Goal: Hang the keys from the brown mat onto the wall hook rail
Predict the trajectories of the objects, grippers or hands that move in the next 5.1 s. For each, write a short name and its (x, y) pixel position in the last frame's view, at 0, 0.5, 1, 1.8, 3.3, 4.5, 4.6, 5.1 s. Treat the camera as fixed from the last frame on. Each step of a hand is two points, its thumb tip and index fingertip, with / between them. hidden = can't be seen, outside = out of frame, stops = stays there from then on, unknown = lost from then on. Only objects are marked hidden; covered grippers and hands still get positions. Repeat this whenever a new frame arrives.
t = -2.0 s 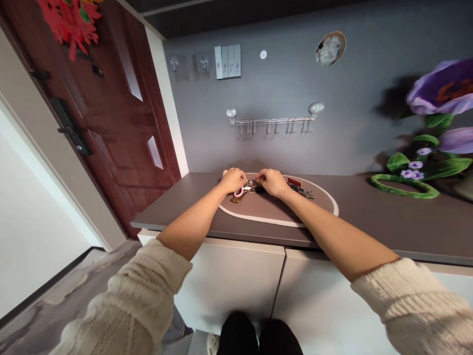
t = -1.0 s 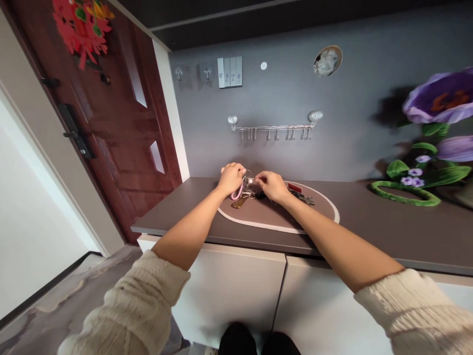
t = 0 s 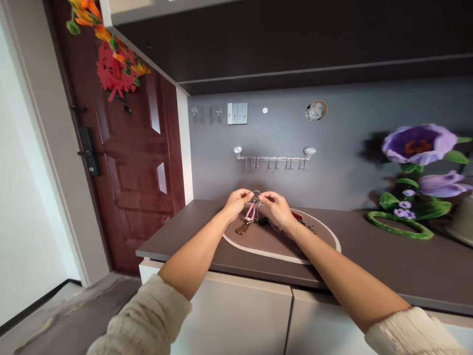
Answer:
keychain with pink loop strap: (252, 208) (250, 187) (241, 176) (243, 178) stops
small silver keys on ring: (250, 219) (250, 219) (250, 219) (250, 219) (250, 219) (254, 204) stops
left hand: (254, 194)/(253, 196) (236, 187)/(238, 191) (232, 186)/(235, 188) (232, 186)/(234, 188) (248, 217)/(247, 219) (248, 201)/(247, 205) (248, 200)/(247, 204) (251, 198)/(250, 202)
right hand: (259, 196)/(259, 198) (255, 176)/(256, 179) (248, 169)/(248, 168) (248, 174)/(247, 173) (264, 208)/(260, 208) (264, 207)/(261, 206) (264, 205)/(261, 204) (261, 202)/(261, 203)

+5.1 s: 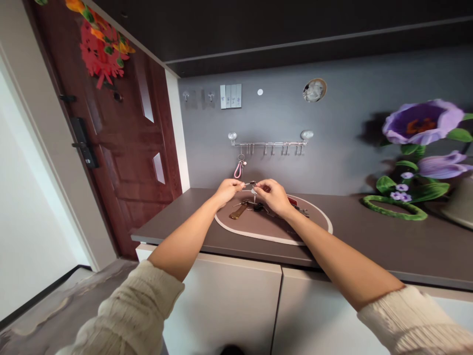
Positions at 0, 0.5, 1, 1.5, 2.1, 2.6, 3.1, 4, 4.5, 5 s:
small silver keys on ring: (250, 186) (251, 186) (257, 193) (254, 193) (248, 176) (243, 161) (242, 163) (246, 164) stops
left hand: (246, 184)/(245, 188) (245, 184)/(244, 190) (254, 194)/(252, 197) (254, 187)/(253, 189) (243, 176)/(245, 178) (238, 174)/(240, 180) (237, 174)/(240, 179) (239, 180)/(241, 180) (244, 192)/(245, 193) (244, 200)/(245, 201)
right hand: (255, 188)/(256, 188) (260, 181)/(260, 183) (260, 181)/(260, 184) (255, 184)/(256, 188) (250, 171)/(252, 175) (248, 155)/(247, 154) (248, 156)/(248, 155) (252, 161)/(252, 162) (257, 180)/(257, 182) (256, 189)/(254, 191)

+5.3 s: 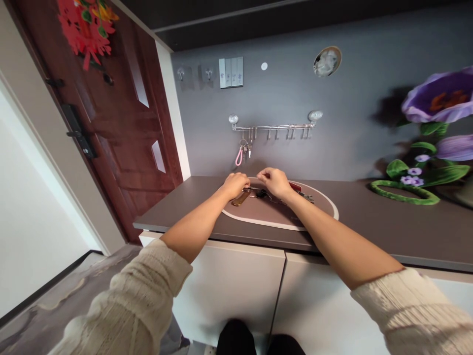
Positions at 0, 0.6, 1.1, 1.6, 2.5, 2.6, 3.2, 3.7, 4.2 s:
keys with brown tag: (241, 197) (243, 193) (246, 187) (247, 188) (257, 183) (258, 184) (257, 183) (256, 166) (255, 153)
left hand: (247, 185)/(248, 189) (243, 174)/(246, 178) (248, 165)/(250, 168) (251, 166)/(252, 167) (249, 168)/(250, 164) (250, 166)/(251, 164) (252, 165)/(252, 167) (246, 164)/(248, 166) (245, 164)/(247, 165)
right hand: (259, 176)/(258, 178) (258, 175)/(257, 176) (255, 172)/(253, 172) (255, 173)/(254, 172) (258, 165)/(257, 167) (259, 164)/(258, 166) (258, 165)/(259, 169) (259, 148)/(262, 153) (259, 138)/(257, 138)

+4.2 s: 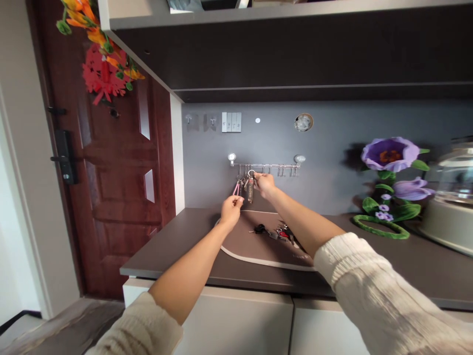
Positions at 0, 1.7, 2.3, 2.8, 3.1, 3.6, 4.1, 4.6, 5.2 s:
black-headed key on ring: (258, 229) (258, 229) (258, 229) (258, 229) (258, 230) (257, 224) (257, 217) (258, 216) (263, 211)
left hand: (242, 198)/(244, 199) (242, 202)/(243, 203) (257, 208)/(257, 208) (262, 226)/(262, 228) (261, 227)/(261, 230) (257, 217)/(256, 219) (256, 209)/(254, 210) (258, 208)/(257, 210) (257, 206)/(255, 207)
right hand: (253, 175)/(252, 175) (252, 180)/(252, 181) (264, 192)/(263, 191) (271, 214)/(267, 211) (267, 214)/(262, 214) (266, 214)/(261, 212) (262, 211)/(260, 210) (261, 211)/(261, 211) (265, 206)/(265, 208)

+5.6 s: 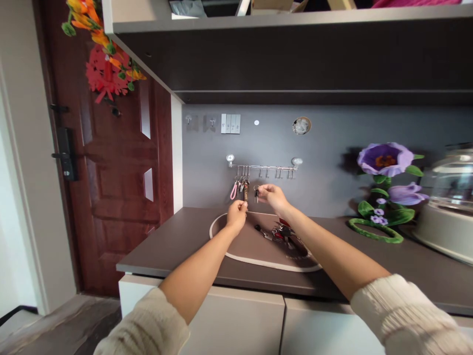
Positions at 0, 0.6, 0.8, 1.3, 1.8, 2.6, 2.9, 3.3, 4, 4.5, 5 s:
black-headed key on ring: (256, 193) (249, 180) (249, 180) (250, 183) stops
small black-headed key set: (259, 228) (259, 228) (259, 228) (259, 228) (259, 228) (259, 227) (257, 226) (251, 218) (252, 213) (254, 211) (256, 214)
left hand: (246, 203)/(247, 206) (247, 205)/(249, 209) (247, 204)/(249, 208) (244, 205)/(246, 208) (248, 209)/(250, 210) (257, 227)/(261, 226) (255, 224)/(257, 225) (251, 215)/(251, 214) (253, 208)/(251, 209) stops
right hand: (258, 188)/(259, 190) (253, 175)/(251, 175) (251, 176)/(250, 175) (253, 180)/(251, 180) (258, 182)/(256, 183) (268, 220)/(264, 218) (267, 220)/(263, 219) (265, 220)/(261, 219) (256, 216)/(257, 215) (256, 216)/(257, 215) (260, 212)/(257, 213)

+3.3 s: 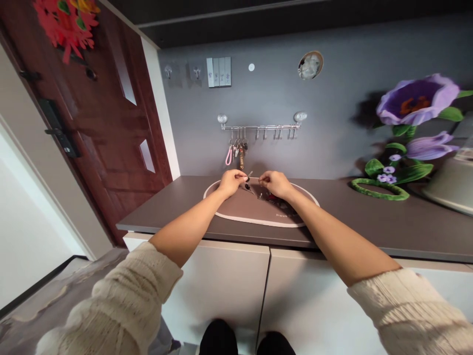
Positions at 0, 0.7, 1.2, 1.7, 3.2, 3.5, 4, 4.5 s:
small black-headed key set: (247, 181) (247, 176) (248, 174) (251, 177) (255, 172) (259, 155) (259, 141) (258, 142)
left hand: (247, 178)/(247, 178) (248, 171)/(246, 172) (251, 171)/(248, 173) (249, 170)/(246, 171) (255, 169)/(255, 170) (252, 170)/(254, 173) stops
right hand: (261, 183)/(258, 182) (251, 179)/(253, 178) (251, 178)/(253, 178) (255, 174)/(253, 176) (256, 166)/(258, 170) (261, 150)/(263, 153) (262, 139)/(261, 137) (261, 140)/(261, 137)

